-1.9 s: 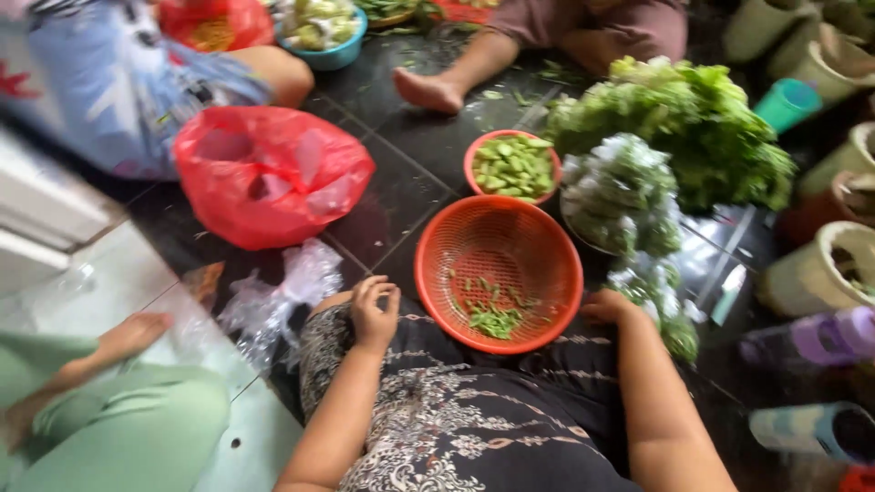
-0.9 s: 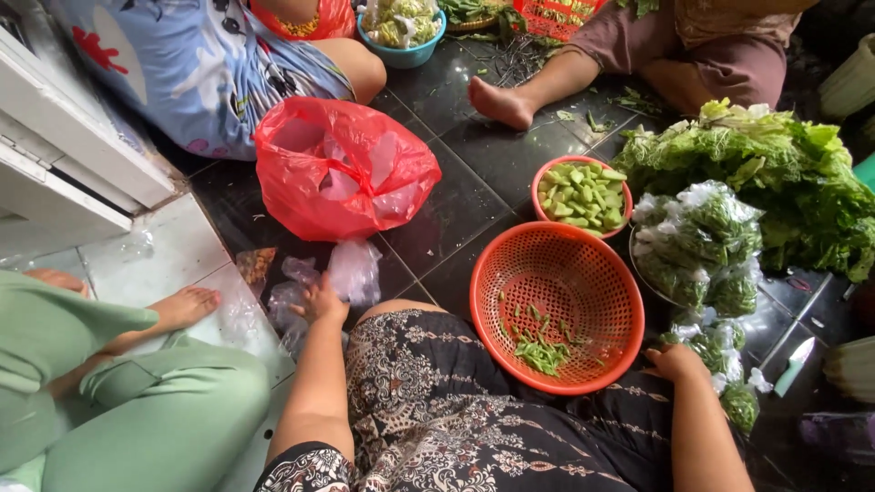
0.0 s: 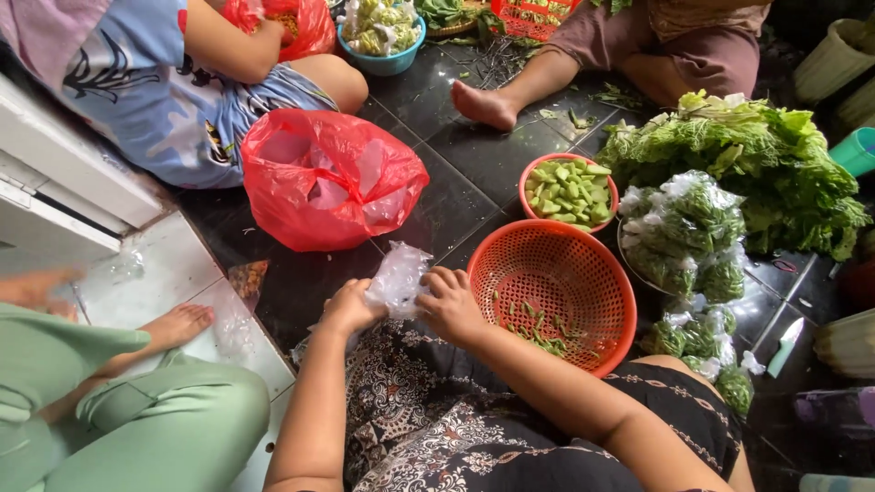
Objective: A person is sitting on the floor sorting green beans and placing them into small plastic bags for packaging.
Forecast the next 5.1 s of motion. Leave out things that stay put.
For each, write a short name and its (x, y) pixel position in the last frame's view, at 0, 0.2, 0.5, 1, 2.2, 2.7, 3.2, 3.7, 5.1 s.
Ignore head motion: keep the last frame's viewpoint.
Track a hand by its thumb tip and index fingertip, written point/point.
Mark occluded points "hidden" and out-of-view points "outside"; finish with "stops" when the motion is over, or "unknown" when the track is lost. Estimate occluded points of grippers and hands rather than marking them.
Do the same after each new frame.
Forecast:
bundle of clear plastic bags: (396, 282) (396, 277) (405, 274) (424, 296) (335, 291) (332, 305) stops
small clear plastic bag: hidden hidden (457, 276) (446, 278) (540, 269) (552, 300) (556, 314) (565, 302) (523, 320)
left hand: (390, 311)/(377, 283) (395, 305)/(375, 288) (403, 307)/(388, 288) (428, 327)/(417, 288) (376, 271)/(350, 258) (517, 305)/(515, 295) (566, 343)/(543, 332) (481, 282)/(472, 279) (491, 283)/(503, 258)
right hand: (415, 309)/(418, 298) (438, 282)/(442, 279) (481, 256)/(481, 259) (452, 288)/(452, 286) (598, 257)/(586, 266) (585, 292)/(588, 305) (548, 312)/(554, 325) (620, 299)/(615, 304) (564, 302)/(567, 281)

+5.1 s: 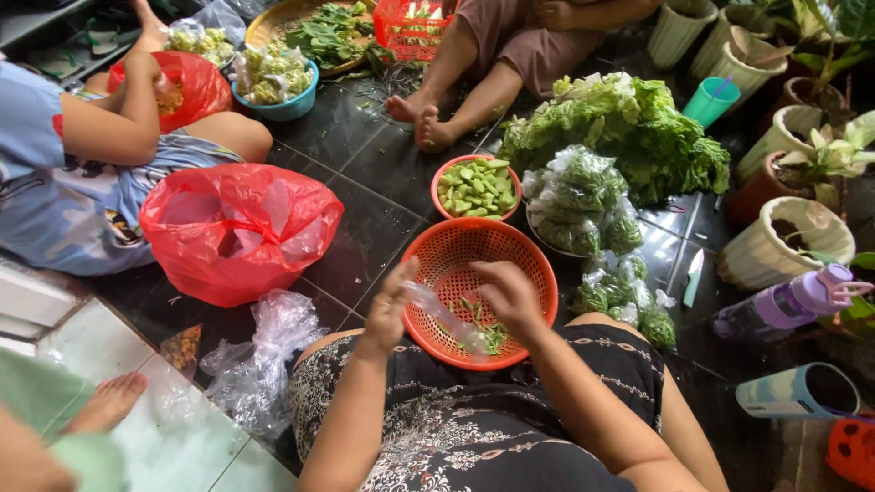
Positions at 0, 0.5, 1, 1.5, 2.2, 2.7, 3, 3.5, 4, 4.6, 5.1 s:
small clear plastic bag: (444, 314) (448, 311) (447, 301) (465, 295) (446, 288) (454, 313) (459, 309) (414, 267) (395, 246) (397, 234) (435, 266)
orange plastic colander: (479, 292) (479, 292) (479, 292) (479, 292) (479, 292) (479, 292) (479, 292) (479, 292) (482, 279) (487, 268) (473, 280)
left hand: (406, 288)/(413, 263) (444, 302)/(438, 305) (460, 316)/(443, 313) (460, 328)/(449, 310) (456, 320)/(453, 316) (446, 314)/(436, 307) (444, 316)/(444, 315) (387, 298)/(393, 283) (363, 291)/(363, 277) (363, 288)/(364, 274) (402, 287)/(406, 271)
right hand: (475, 289)/(473, 269) (459, 295)/(459, 294) (459, 302)/(463, 294) (462, 313)/(462, 306) (472, 311)/(469, 306) (462, 307)/(464, 300) (467, 303)/(471, 296) (501, 283)/(517, 254) (556, 267)/(561, 261) (559, 263)/(561, 261) (535, 270)/(540, 266)

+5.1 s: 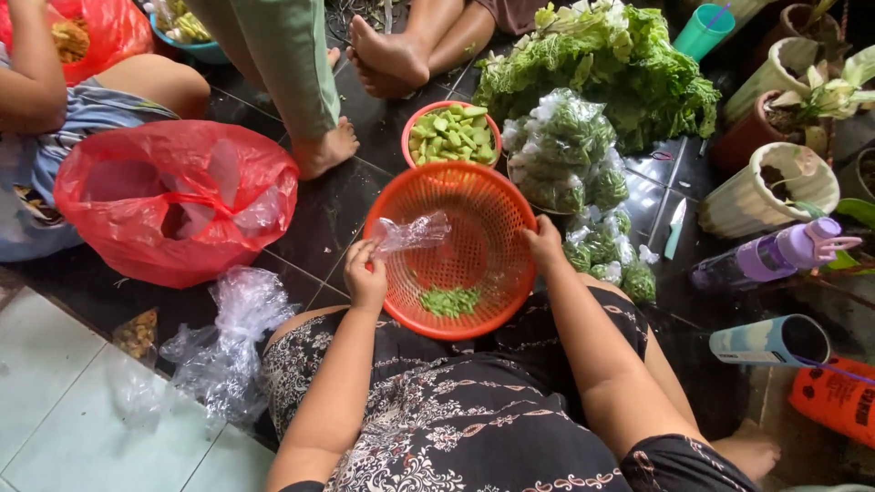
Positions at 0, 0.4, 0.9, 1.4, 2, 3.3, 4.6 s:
small clear plastic bag: (410, 234) (404, 237) (418, 236) (428, 239) (434, 244) (423, 269) (444, 267)
handful of cut green beans: (448, 301) (448, 301) (431, 314) (432, 308) (432, 306) (458, 263) (451, 271)
left hand: (375, 259)/(378, 241) (374, 263)/(377, 246) (388, 273)/(394, 257) (400, 277)/(407, 262) (404, 280)/(413, 266) (423, 278)/(420, 260) (437, 280)/(441, 253)
right hand: (517, 230)/(523, 226) (459, 266)/(471, 256) (430, 302)/(468, 295) (416, 307)/(451, 300) (421, 308)/(436, 302) (458, 240)/(451, 241) (460, 231)/(456, 240)

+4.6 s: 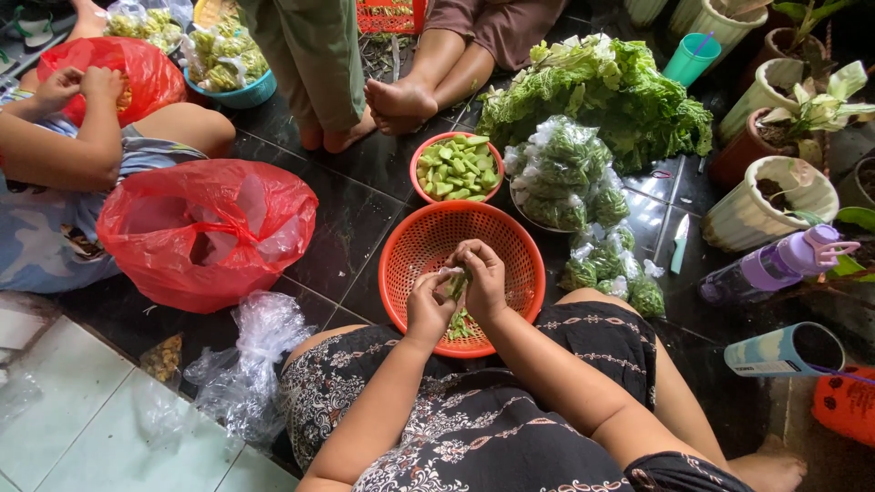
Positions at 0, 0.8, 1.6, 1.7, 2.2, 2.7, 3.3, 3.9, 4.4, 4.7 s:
small clear plastic bag: (453, 287) (399, 266) (405, 281) (404, 281) (406, 278) (407, 277) (406, 274) (413, 273) stops
handful of cut green beans: (458, 287) (456, 327) (464, 327) (462, 330) hidden hidden hidden (453, 285) (421, 258) (417, 267)
left hand: (447, 299)/(450, 274) (392, 283)/(387, 252) (397, 293)/(392, 265) (395, 294)/(391, 264) (400, 292)/(395, 263) (400, 291)/(394, 263) (399, 288)/(395, 259) (408, 287)/(405, 257) (420, 279)/(413, 257) (418, 280)/(413, 254)
right hand: (465, 250)/(462, 258) (440, 285)/(435, 274) (467, 321)/(451, 304) (466, 322)/(459, 317) (447, 318)/(465, 310) (431, 327)/(437, 319) (437, 333)/(440, 333) (442, 279)/(440, 282) (421, 254)/(417, 252) (420, 253)/(422, 256)

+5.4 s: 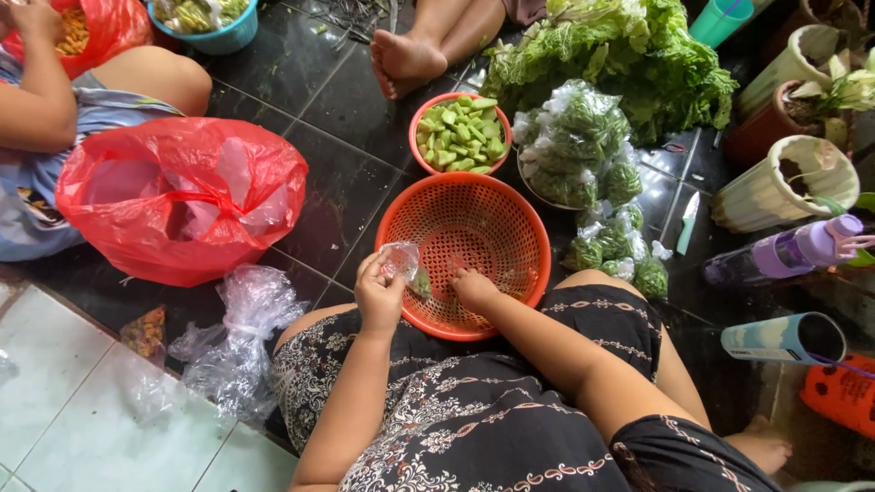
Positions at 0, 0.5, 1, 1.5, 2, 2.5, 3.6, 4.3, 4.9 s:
small clear plastic bag: (405, 265) (408, 267) (407, 267) (407, 267) (410, 267) (416, 269) (422, 267) (425, 262) (434, 271)
handful of cut green beans: (420, 283) (421, 285) (421, 285) (418, 283) (419, 285) (418, 274) (427, 277) (442, 277) (450, 284)
left hand: (396, 281)/(386, 248) (397, 283)/(388, 250) (396, 283)/(388, 248) (399, 284)/(391, 249) (400, 282)/(392, 248) (413, 287)/(405, 251) (414, 286)/(406, 250) (417, 277)/(407, 243) (423, 282)/(419, 251)
right hand: (467, 289)/(461, 287) (445, 304)/(447, 303) (449, 322)/(451, 321) (462, 329)/(458, 329) (465, 337)/(466, 329) (437, 270)/(435, 257) (503, 277)/(502, 282) (706, 198)/(689, 183) (630, 286)/(623, 281)

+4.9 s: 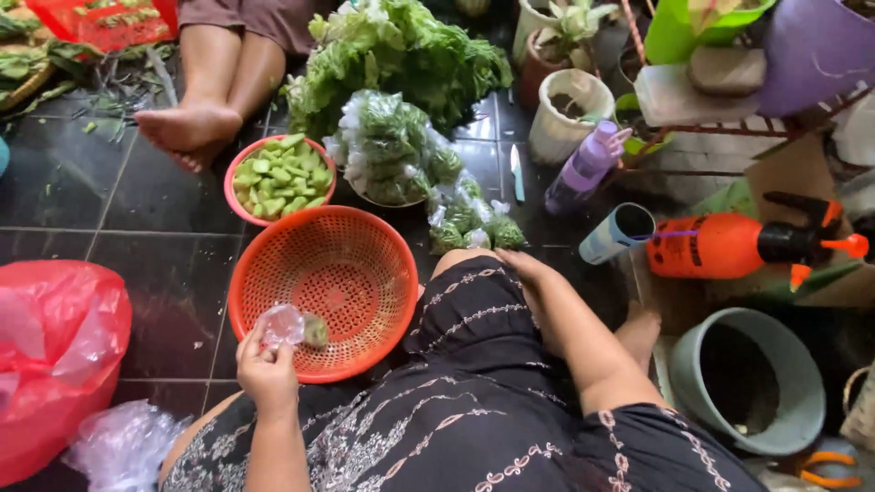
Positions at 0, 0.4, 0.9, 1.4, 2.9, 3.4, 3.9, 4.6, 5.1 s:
small clear plastic bag: (290, 327) (289, 327) (286, 335) (301, 332) (297, 320) (266, 339) (290, 383) (296, 379) (290, 344)
handful of cut green beans: (313, 331) (315, 329) (306, 346) (306, 353) (300, 336) (303, 362) (306, 392) (287, 421) (282, 411)
left hand: (283, 343)/(265, 316) (283, 337)/(263, 320) (280, 343)/(265, 324) (295, 335)/(299, 306) (282, 312)/(266, 310) (323, 327)/(305, 308) (319, 337)/(328, 358) (305, 383)/(309, 390) (273, 368)/(286, 377)
right hand: (487, 249)/(483, 247) (496, 242)/(508, 255) (492, 243)/(511, 253) (332, 295)/(304, 285) (304, 348)/(277, 279) (245, 359)/(235, 351) (281, 347)/(244, 364) (330, 330)/(334, 327) (300, 273)/(300, 271)

